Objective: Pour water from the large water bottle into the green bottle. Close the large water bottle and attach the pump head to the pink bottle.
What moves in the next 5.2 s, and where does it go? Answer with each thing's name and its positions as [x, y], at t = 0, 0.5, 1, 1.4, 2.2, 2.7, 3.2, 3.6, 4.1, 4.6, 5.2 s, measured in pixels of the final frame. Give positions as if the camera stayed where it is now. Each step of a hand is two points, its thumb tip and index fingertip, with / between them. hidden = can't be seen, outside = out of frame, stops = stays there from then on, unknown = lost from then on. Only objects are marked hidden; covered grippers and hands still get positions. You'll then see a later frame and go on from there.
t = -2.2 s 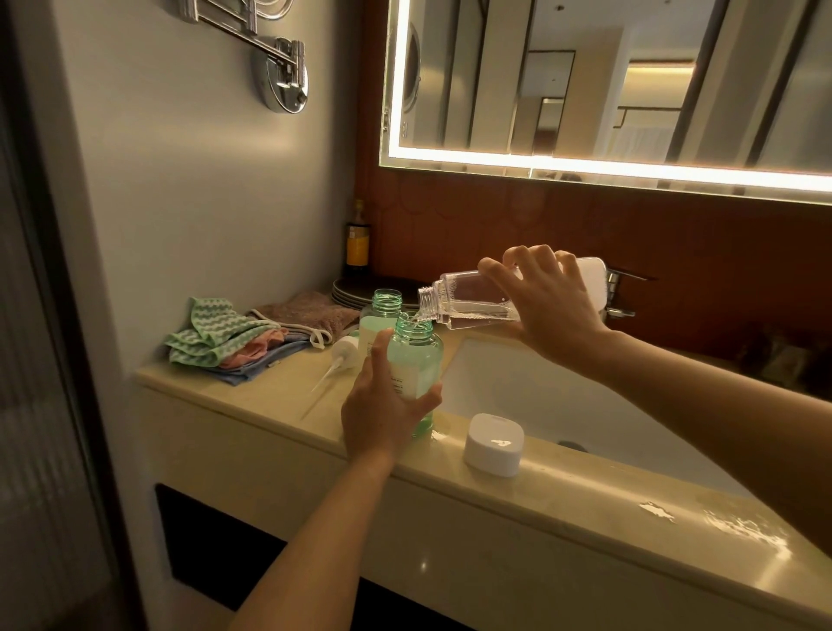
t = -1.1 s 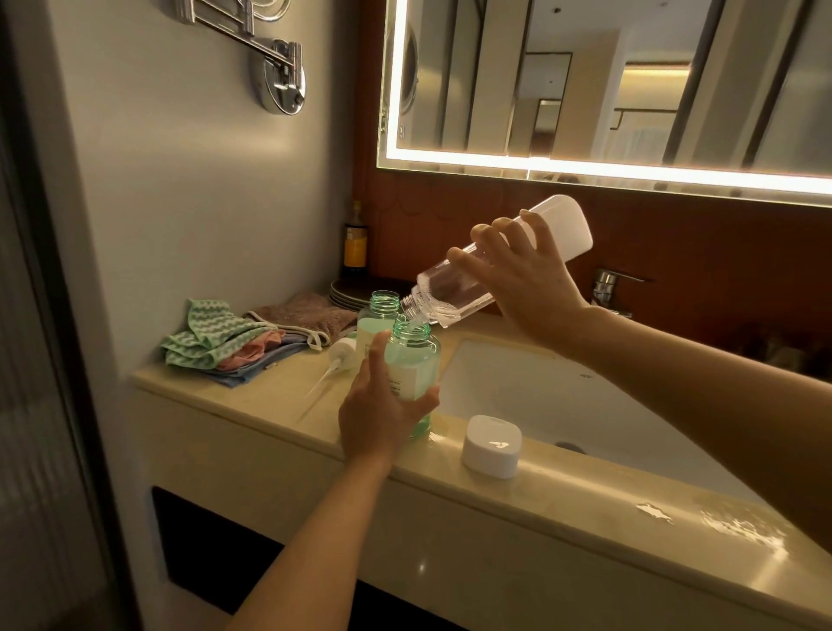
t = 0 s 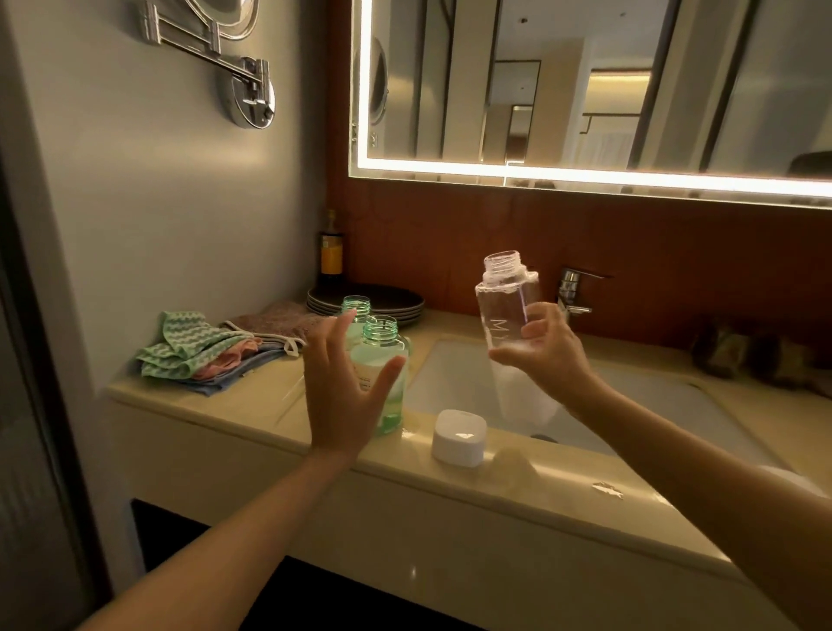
large clear water bottle: [516, 341] [547, 391] [551, 390] [659, 423] [664, 413] [662, 413] [665, 413] [667, 414] stops
white bottle cap: [793, 481] [793, 481] [794, 475] [795, 470] [712, 323] [709, 323] [704, 323] [705, 324] [701, 324] [700, 327] [697, 331]
left hand: [402, 348]/[353, 306] [462, 398]/[437, 371] [602, 398]/[525, 322] [706, 430]/[634, 352] [718, 429]/[649, 355] [713, 430]/[649, 357] [717, 431]/[647, 357] [723, 433]/[648, 358] [720, 431]/[645, 358] [726, 436]/[647, 359] [728, 436]/[651, 363]
right hand: [485, 348]/[519, 307] [523, 398]/[566, 349] [707, 460]/[749, 424] [749, 460]/[779, 433] [662, 322]/[660, 284] [680, 337]/[655, 288] [657, 314]/[655, 291] [674, 333]/[652, 295] [660, 330]/[662, 301] [664, 337]/[665, 309] [665, 342]/[649, 301]

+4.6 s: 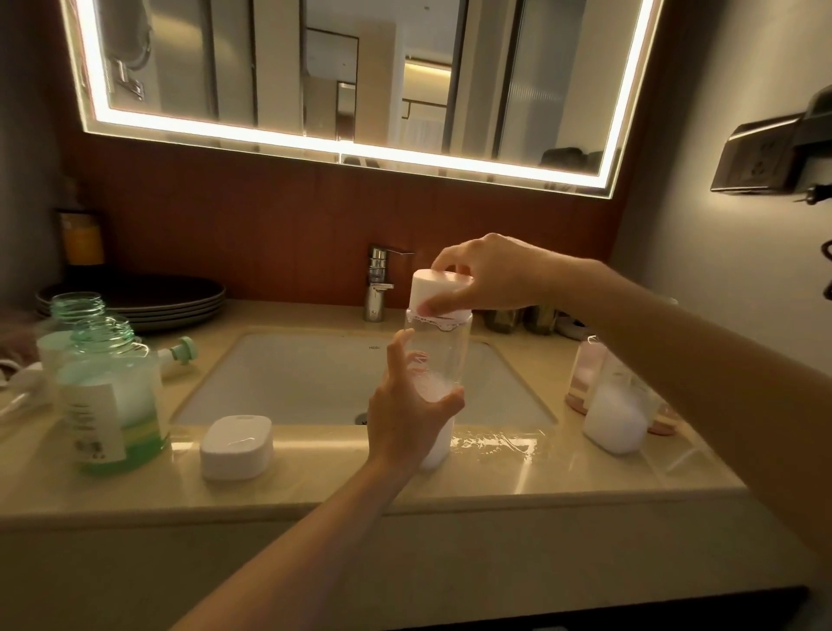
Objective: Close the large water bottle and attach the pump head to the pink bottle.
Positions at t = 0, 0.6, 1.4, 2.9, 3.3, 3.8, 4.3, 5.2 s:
large clear water bottle: [435, 377] [436, 377] [327, 342] outside outside outside hidden hidden
white bottle cap: [441, 293] [442, 297] [329, 242] outside outside outside hidden hidden
white bottle cap: [237, 446] [237, 446] [237, 446] [203, 445] [197, 425] [398, 339] [649, 271] [617, 302]
large clear water bottle: [627, 388] [627, 388] [627, 388] [627, 388] [627, 388] [627, 388] [627, 388] [657, 364]
left hand: [472, 387]/[414, 327] [473, 387]/[418, 331] [368, 341]/[308, 296] outside outside [346, 316]/[334, 294] [650, 368]/[588, 317] [643, 374]/[591, 326]
right hand: [414, 306]/[423, 278] [417, 310]/[410, 272] [399, 248]/[396, 297] [143, 458]/[178, 410] [144, 441]/[181, 396] [360, 332]/[390, 313] [628, 251]/[643, 238] [587, 291]/[585, 281]

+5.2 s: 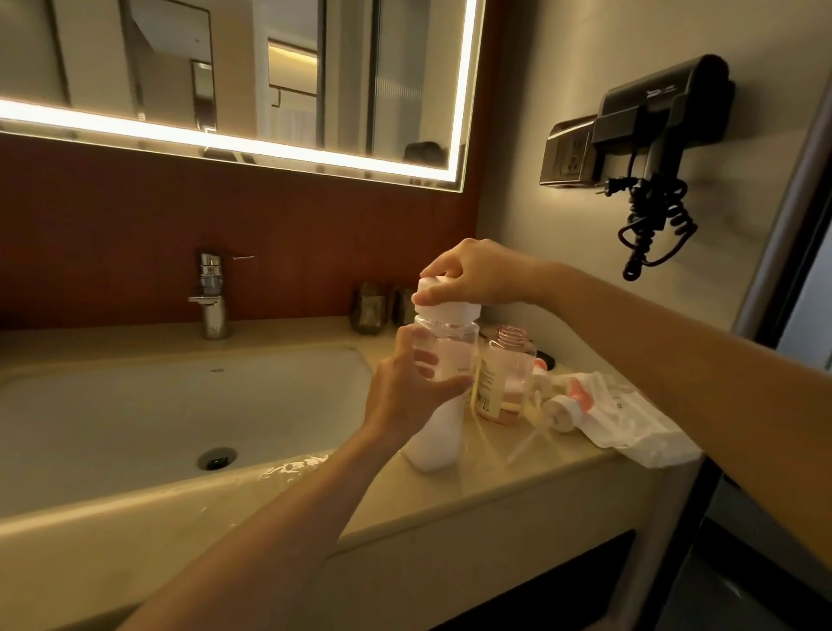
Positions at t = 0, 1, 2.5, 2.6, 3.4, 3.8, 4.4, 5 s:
white bottle cap: [447, 301] [448, 305] [443, 307] [444, 308] [445, 298] [452, 288] stops
large clear water bottle: [439, 384] [439, 388] [438, 388] [438, 388] [438, 368] [446, 350] stops
pink bottle: [504, 376] [504, 376] [504, 376] [504, 376] [504, 376] [504, 376] [504, 376] [522, 380]
pink and white pump head: [563, 410] [563, 410] [563, 410] [563, 410] [563, 410] [557, 411] [559, 411] [592, 364]
left hand: [476, 374]/[429, 328] [477, 375]/[428, 331] [474, 373]/[426, 331] [475, 376]/[426, 331] [467, 361]/[426, 317] [472, 344]/[432, 307] [534, 376]/[488, 334] [548, 380]/[506, 340]
right hand: [411, 293]/[416, 280] [418, 288]/[443, 270] [431, 321]/[420, 278] [426, 326]/[414, 286] [529, 314]/[550, 350] [544, 381]/[574, 381] [544, 395]/[560, 387] [582, 345]/[577, 359]

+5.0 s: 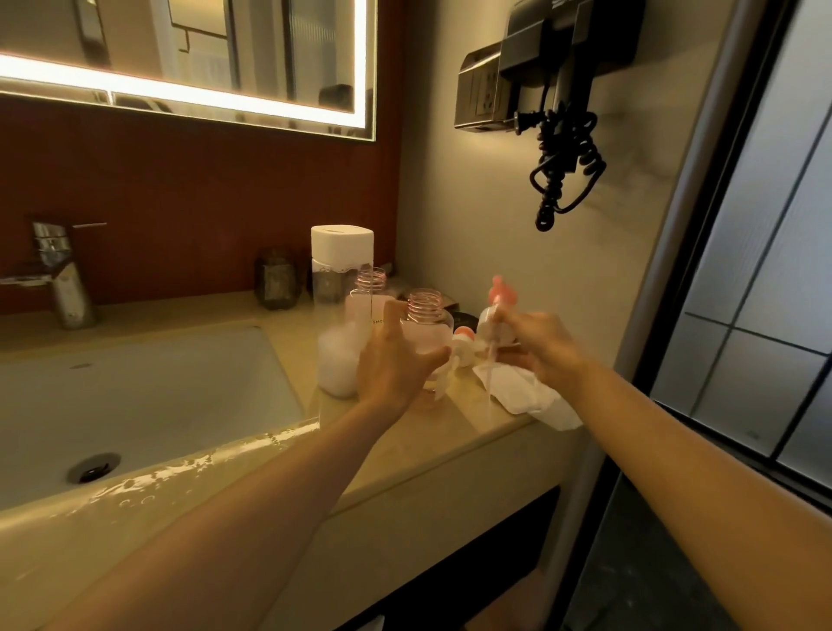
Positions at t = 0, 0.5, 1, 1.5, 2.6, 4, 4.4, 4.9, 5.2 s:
pink bottle: [424, 346] [400, 379] [387, 378] [384, 379] [376, 379] [372, 379] stops
pink and white pump head: [495, 324] [492, 187] [368, 281] [369, 314] [358, 312] [364, 304] [367, 304] [354, 307] [367, 304]
left hand: [452, 344]/[407, 303] [430, 381]/[382, 323] [417, 382]/[360, 324] [411, 377]/[353, 332] [406, 378]/[346, 330] [401, 377]/[342, 330] [403, 377]/[345, 330] [401, 376]/[342, 327] [399, 375]/[340, 326]
right hand: [486, 302]/[484, 319] [484, 192]/[502, 182] [368, 289]/[394, 254] [370, 324]/[392, 294] [382, 300]/[401, 291] [354, 287]/[367, 299] [350, 290]/[368, 292] [344, 300]/[364, 298] [339, 299]/[396, 278]

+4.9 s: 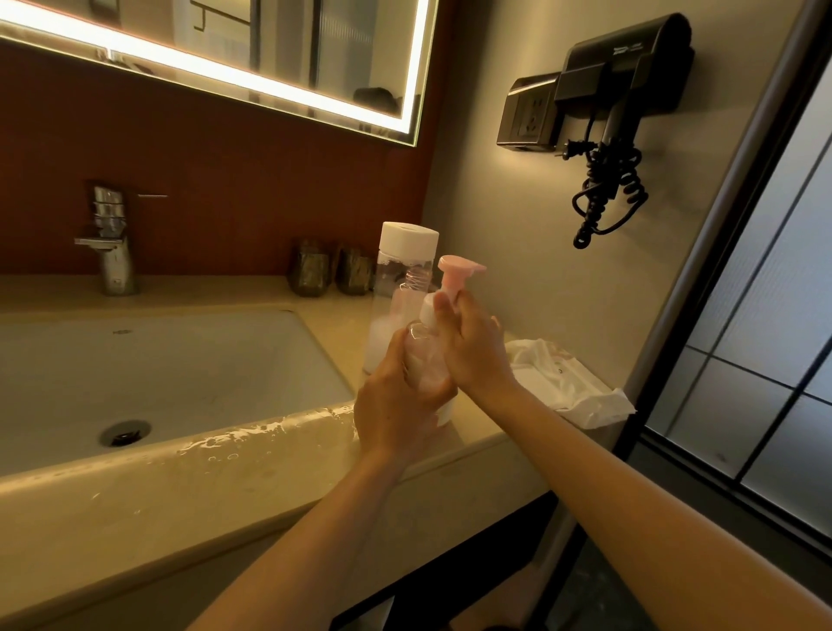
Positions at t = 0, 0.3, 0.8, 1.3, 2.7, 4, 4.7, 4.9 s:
pink bottle: [429, 367] [429, 368] [428, 367] [426, 367] [422, 364] [403, 346] [401, 339] [400, 337]
pink bottle: [410, 303] [410, 303] [410, 303] [410, 303] [410, 303] [428, 307] [438, 328] [452, 344]
pink and white pump head: [443, 301] [446, 299] [441, 298] [437, 300] [429, 302] [408, 292] stops
left hand: [462, 367]/[407, 319] [464, 366]/[407, 317] [460, 366]/[403, 319] [459, 365]/[404, 320] [455, 360]/[403, 316] [431, 345]/[379, 307] [425, 338]/[372, 301] [417, 343]/[369, 309]
right hand: [431, 294]/[433, 295] [415, 293]/[459, 280] [417, 289]/[444, 283] [424, 284]/[432, 278] [440, 301]/[445, 284] [432, 276]/[447, 264] [425, 282]/[434, 269] [443, 296]/[452, 280]

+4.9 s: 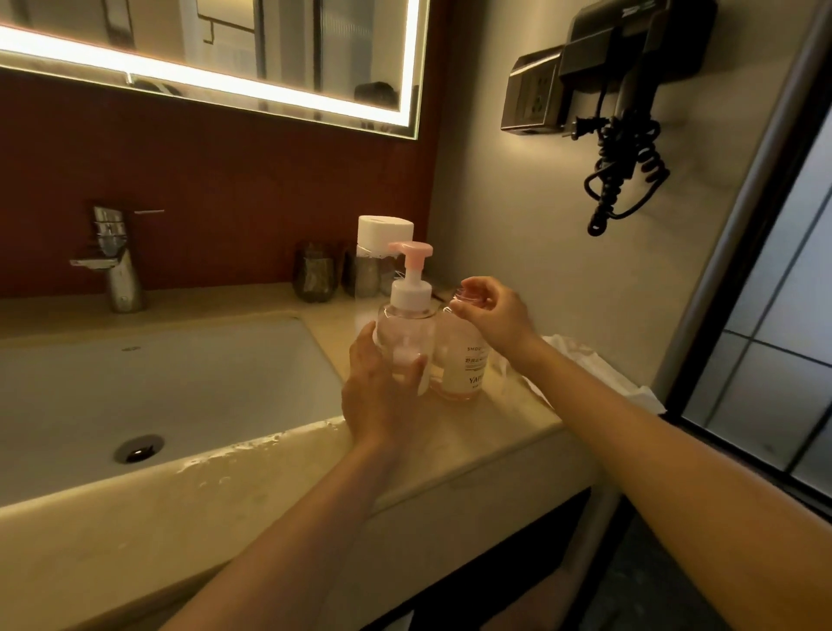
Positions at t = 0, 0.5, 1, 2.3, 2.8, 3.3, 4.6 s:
pink bottle: [406, 343] [426, 331] stops
pink bottle: [462, 349] [472, 372] [470, 369] [464, 371] [463, 372] [465, 375] [466, 381]
pink and white pump head: [411, 288] [436, 284] stops
pink and white pump head: [508, 348] [508, 348] [514, 343] [555, 212] [476, 300] [473, 302] [474, 308]
left hand: [424, 350]/[371, 315] [466, 357]/[425, 323] [482, 375]/[437, 327] [482, 375]/[438, 334] [487, 381]/[437, 330] [491, 384]/[441, 327] [492, 388]/[441, 333]
right hand: [450, 297]/[460, 279] [528, 296]/[527, 318] [503, 329]/[523, 328] [525, 233]/[565, 218] [461, 319]/[493, 294] [471, 300]/[478, 283] [446, 312]/[473, 283]

